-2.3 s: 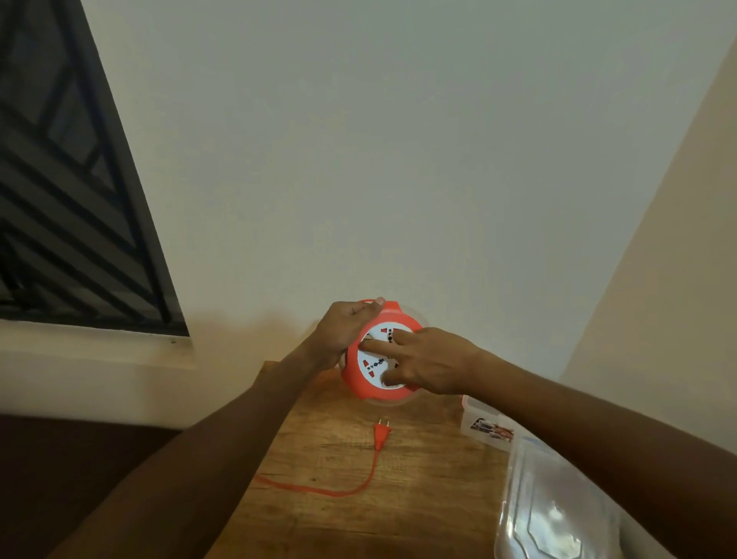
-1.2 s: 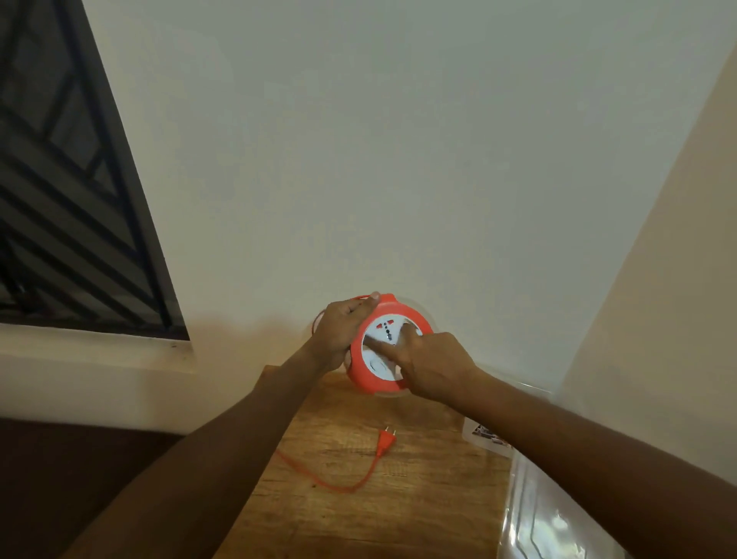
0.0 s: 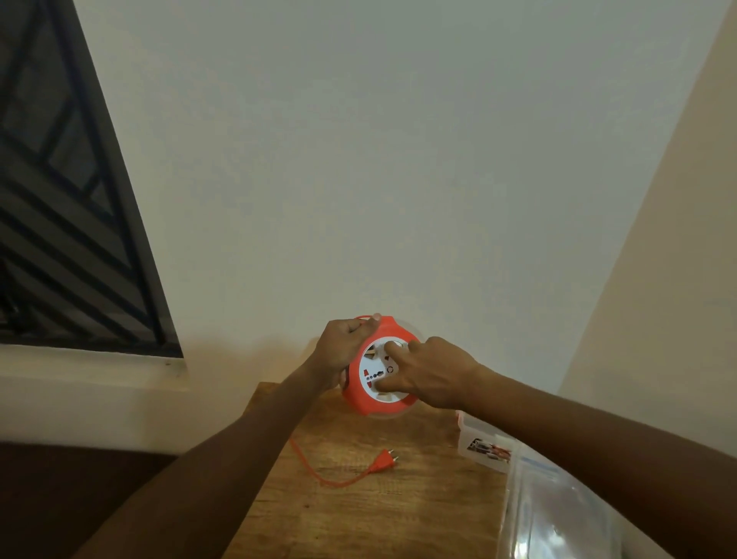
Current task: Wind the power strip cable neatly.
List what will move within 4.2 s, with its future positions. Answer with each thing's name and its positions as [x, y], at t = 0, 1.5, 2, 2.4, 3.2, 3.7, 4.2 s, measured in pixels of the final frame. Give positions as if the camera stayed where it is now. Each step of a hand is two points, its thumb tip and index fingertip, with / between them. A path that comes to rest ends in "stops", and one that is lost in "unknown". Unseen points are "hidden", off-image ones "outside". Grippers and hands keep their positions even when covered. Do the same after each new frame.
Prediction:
red and white round power strip reel: [385, 368] [392, 350] [396, 353] [409, 345] [393, 351] [395, 347] [384, 355]
left hand: [374, 315]/[381, 325] [368, 303]/[375, 310] [381, 305]/[389, 315] [389, 301]/[391, 304] [386, 301]/[392, 312] [368, 306]/[374, 313] [361, 310]/[370, 324]
right hand: [411, 399]/[372, 375] [402, 381]/[377, 331] [404, 384]/[389, 338] [409, 319]/[422, 335] [411, 381]/[377, 353] [377, 347]/[400, 322] [377, 395]/[364, 358]

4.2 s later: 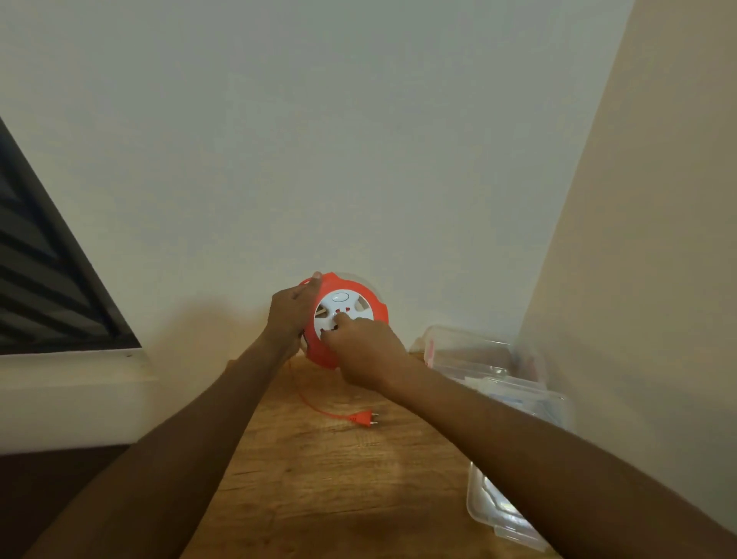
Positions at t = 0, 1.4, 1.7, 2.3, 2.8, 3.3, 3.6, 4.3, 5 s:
red and white round power strip reel: [344, 317] [350, 323] [338, 325] [335, 345] [339, 345] [345, 317] [344, 326] [336, 344] [340, 328]
left hand: [316, 275]/[327, 288] [319, 286]/[330, 295] [316, 281]/[326, 293] [326, 290]/[336, 305] [337, 289]/[346, 305] [317, 269]/[329, 279] [320, 283]/[332, 290] [324, 290]/[333, 302] [322, 277]/[331, 286]
right hand: [340, 358]/[324, 323] [338, 332]/[350, 313] [370, 343]/[330, 330] [370, 358]/[326, 355] [361, 362]/[330, 356] [339, 337]/[327, 296] [350, 351]/[334, 307] [371, 355]/[326, 360] [365, 362]/[325, 328]

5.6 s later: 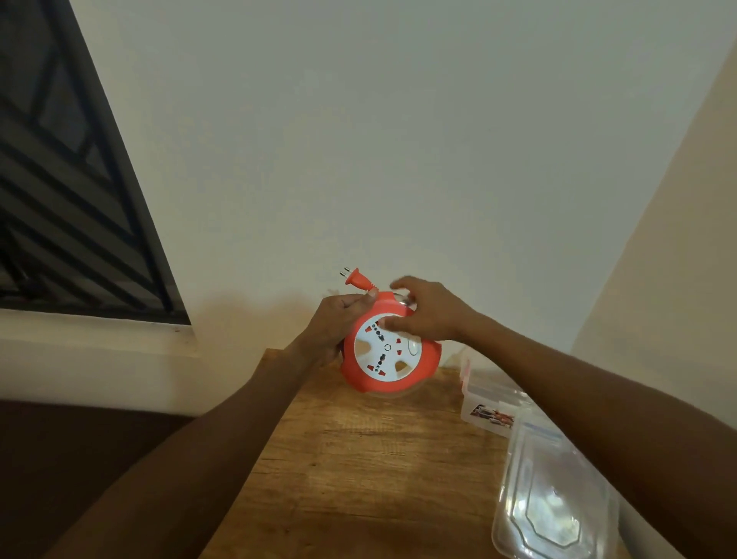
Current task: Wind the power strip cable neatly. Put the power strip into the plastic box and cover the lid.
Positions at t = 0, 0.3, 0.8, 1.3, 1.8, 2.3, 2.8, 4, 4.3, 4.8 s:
red and white round power strip reel: [388, 346] [377, 356] [345, 379] [313, 389] [305, 406] stops
clear plastic box with red latches: [497, 402] [497, 402] [497, 402] [497, 402] [497, 402] [497, 402] [497, 402] [463, 385] [421, 396] [410, 406]
clear plastic lid: [556, 496] [556, 496] [556, 496] [556, 496] [556, 496] [556, 496] [556, 496] [519, 470] [423, 528] [407, 518]
left hand: [373, 292]/[380, 303] [366, 294]/[339, 265] [315, 402]/[307, 400] [302, 398]/[289, 388] [291, 408]/[282, 394] [283, 434]/[275, 429] [449, 404]/[439, 379] [387, 426]/[381, 421] [366, 432]/[359, 426] [371, 441]/[364, 432]
right hand: [381, 322]/[389, 288] [379, 330]/[388, 315] [361, 356]/[367, 348] [333, 378]/[344, 371] [324, 400]/[328, 399] [335, 454]/[340, 442] [472, 440]/[478, 422] [457, 552]/[453, 543] [476, 512]/[504, 544] outside

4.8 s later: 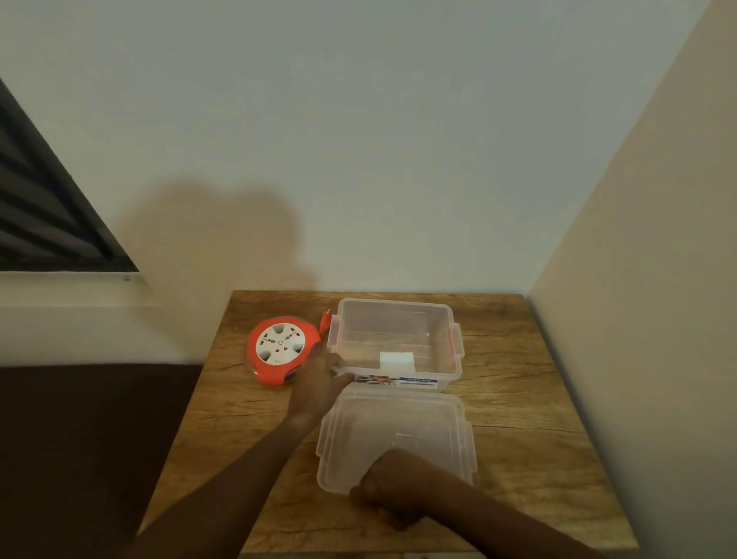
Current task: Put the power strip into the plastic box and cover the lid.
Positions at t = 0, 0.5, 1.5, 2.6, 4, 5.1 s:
red and white round power strip reel: [282, 347] [282, 347] [284, 346] [315, 305] [415, 315] [407, 316]
clear plastic box with red latches: [395, 343] [398, 328] [407, 321] stops
clear plastic lid: [396, 441] [397, 420] [390, 424] stops
left hand: [355, 375]/[346, 367] [355, 356]/[350, 352] [271, 351]/[250, 336] [347, 275]/[343, 253] [397, 321]/[391, 311] [386, 344]/[377, 320]
right hand: [390, 502]/[369, 492] [396, 481]/[373, 471] [297, 378]/[297, 348] [330, 293]/[337, 271] [420, 327]/[424, 295] [409, 323]/[413, 297]

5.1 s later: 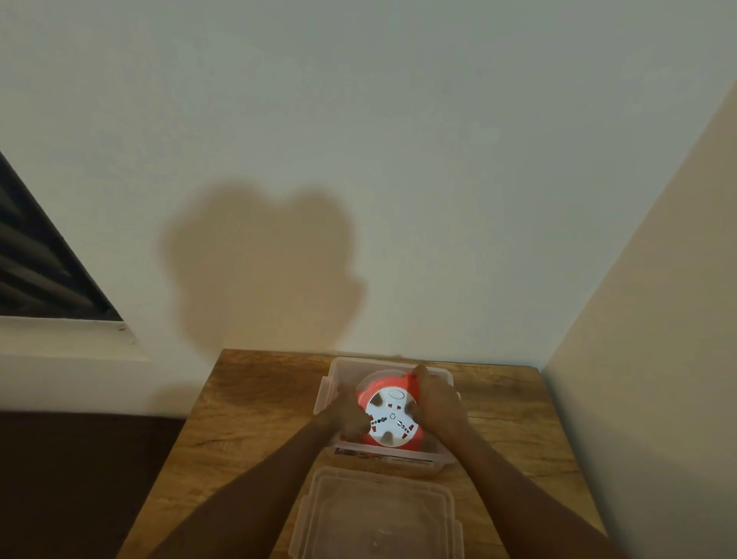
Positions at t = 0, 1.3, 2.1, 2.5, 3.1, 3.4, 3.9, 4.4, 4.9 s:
red and white round power strip reel: [391, 415] [380, 437] stops
clear plastic lid: [378, 521] [374, 539] [384, 403] [389, 404] [382, 427] [382, 428] [383, 429] [388, 427] [381, 428]
left hand: [376, 427]/[370, 395] [287, 535]/[291, 532] [303, 396]/[310, 383] [321, 402]/[329, 371] [313, 418]/[315, 393] [311, 419]/[314, 401] [312, 439]/[308, 444] [326, 459]/[328, 479] [329, 464]/[298, 442]
right hand: [404, 404]/[410, 372] [460, 556]/[451, 552] [461, 401]/[470, 386] [452, 407]/[460, 385] [447, 431]/[452, 415] [446, 437]/[451, 420] [446, 433]/[448, 438] [311, 393]/[328, 373] [378, 369]/[383, 371]

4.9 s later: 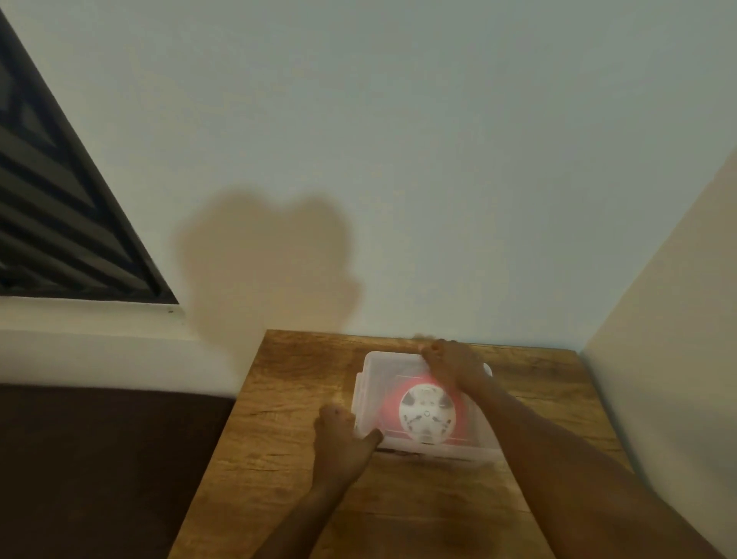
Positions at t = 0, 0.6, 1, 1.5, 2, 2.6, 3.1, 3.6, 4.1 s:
left hand: [381, 432]/[350, 412] [400, 386]/[362, 366] [402, 388]/[365, 367] [370, 376]/[375, 392] [372, 377]/[375, 388] [369, 379]/[386, 397] [336, 368]/[357, 381] [369, 391]/[377, 379] [373, 393]/[373, 369]
right hand: [423, 347]/[426, 349] [483, 351]/[473, 369] [510, 395]/[510, 394] [492, 391]/[478, 404] [487, 400]/[491, 389] [493, 396]/[490, 386] stops

